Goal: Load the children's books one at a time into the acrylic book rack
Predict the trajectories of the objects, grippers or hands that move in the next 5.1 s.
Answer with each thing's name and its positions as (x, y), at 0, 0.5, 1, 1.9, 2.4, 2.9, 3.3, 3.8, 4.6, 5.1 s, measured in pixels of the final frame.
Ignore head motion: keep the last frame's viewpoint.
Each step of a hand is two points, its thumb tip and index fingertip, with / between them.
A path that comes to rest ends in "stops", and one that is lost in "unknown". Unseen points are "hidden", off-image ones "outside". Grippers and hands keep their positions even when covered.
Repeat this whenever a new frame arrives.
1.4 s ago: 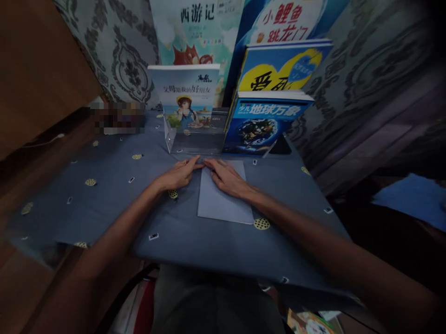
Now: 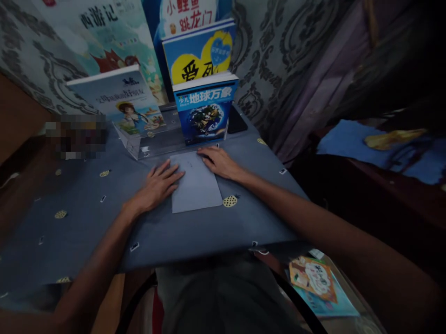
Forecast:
gray-blue notebook: (194, 181) (194, 178) (196, 175) (185, 184) (178, 178) (178, 177) (179, 177) (180, 183) stops
left hand: (180, 185)/(184, 174) (210, 212)/(225, 205) (209, 206)/(221, 198) (180, 171)/(180, 167) (196, 188)/(197, 180) (194, 185)/(196, 179) (194, 184)/(196, 178) (190, 184)/(193, 182) (167, 221)/(171, 208) (154, 193)/(160, 185)
right hand: (203, 159)/(195, 153) (204, 158)/(195, 153) (204, 166)/(202, 167) (209, 155)/(202, 155) (210, 154)/(204, 156) (212, 149)/(205, 150) (212, 149)/(204, 151) (208, 160)/(203, 164) (187, 193)/(182, 196) (171, 234)/(162, 236)

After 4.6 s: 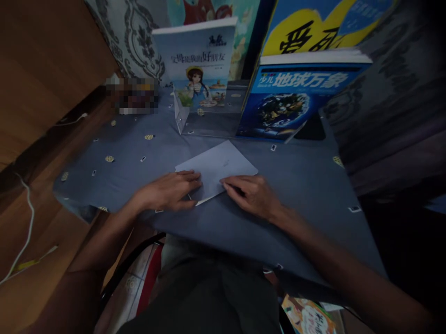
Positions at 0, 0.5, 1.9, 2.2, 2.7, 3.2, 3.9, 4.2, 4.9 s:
gray-blue notebook: (215, 171) (217, 171) (191, 131) (189, 79) (198, 47) (200, 65) stops
left hand: (195, 203)/(202, 192) (189, 172)/(197, 166) (172, 124)/(172, 129) (169, 83)/(167, 87) (171, 53)/(168, 69) (172, 63)/(173, 69) (173, 57)/(176, 68) (173, 56)/(176, 67) (172, 52)/(175, 65)
right hand: (225, 185)/(217, 186) (197, 217)/(187, 214) (216, 119)/(223, 113) (217, 64)/(220, 49) (232, 32)/(224, 30) (221, 49)/(227, 33) (215, 62)/(226, 39) (214, 62)/(228, 32) (209, 80)/(214, 72)

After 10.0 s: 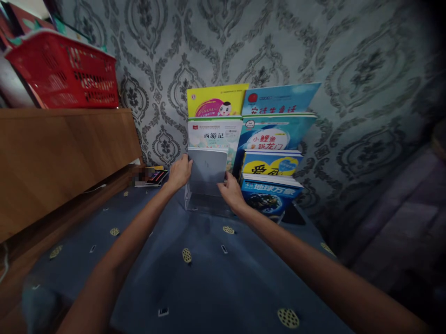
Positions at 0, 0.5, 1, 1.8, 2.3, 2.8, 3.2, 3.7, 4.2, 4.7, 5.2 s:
red folk culture book with black back cover: (151, 176) (151, 176) (151, 176) (151, 176) (149, 176) (149, 178) (149, 203) (158, 223) (197, 261) (237, 264) (236, 264)
left hand: (191, 161)/(189, 162) (190, 160)/(189, 161) (191, 160)/(190, 161) (179, 169)/(181, 168) (159, 187)/(156, 179) (155, 186)/(156, 183) (151, 218)/(156, 211) (146, 210)/(142, 204) (189, 239)/(190, 222) (217, 229)/(222, 223) (203, 226)/(214, 227)

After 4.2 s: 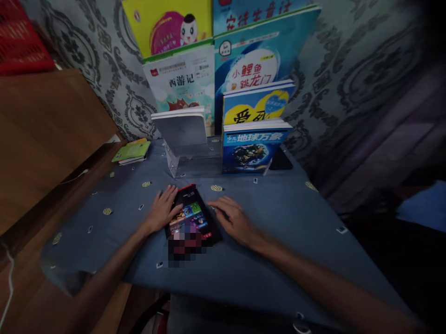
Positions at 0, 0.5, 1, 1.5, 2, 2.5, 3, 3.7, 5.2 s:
red folk culture book with black back cover: (188, 221) (223, 217) (223, 217) (222, 216) (220, 215) (225, 216) (226, 218) (229, 216) (218, 219)
left hand: (180, 204)/(179, 189) (205, 190)/(210, 183) (192, 190)/(203, 189) (192, 191)/(201, 190) (189, 187)/(197, 182) (209, 194)/(218, 191) (234, 200)/(243, 195) (243, 245)/(258, 238) (201, 192)/(209, 188)
right hand: (215, 208)/(203, 206) (217, 211)/(208, 208) (198, 201)/(194, 192) (226, 199)/(222, 190) (228, 198)/(228, 187) (245, 187)/(233, 176) (244, 187)/(232, 177) (241, 189)/(232, 179) (204, 231)/(189, 229)

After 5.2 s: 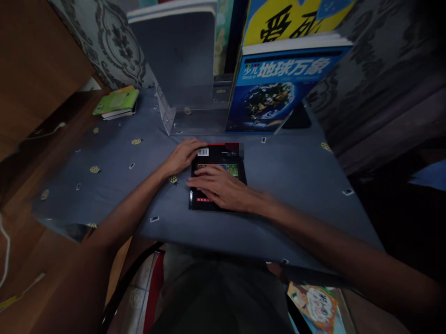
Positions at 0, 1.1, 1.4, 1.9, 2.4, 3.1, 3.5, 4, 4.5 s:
red folk culture book with black back cover: (217, 177) (219, 180) (223, 206) (240, 188) (227, 169) (223, 175) stops
left hand: (200, 150)/(209, 146) (197, 156)/(208, 151) (200, 174)/(213, 169) (198, 177)/(214, 172) (204, 181)/(208, 167) (204, 154)/(208, 146) (202, 154)/(207, 145) (202, 154)/(207, 146) (233, 196)/(247, 187)
right hand: (201, 189)/(184, 187) (242, 221)/(231, 206) (254, 257)/(237, 237) (294, 209)/(274, 191) (247, 116)/(259, 133) (242, 137)/(240, 136) (214, 161)/(208, 149) (236, 152)/(228, 144) (236, 153)/(228, 144)

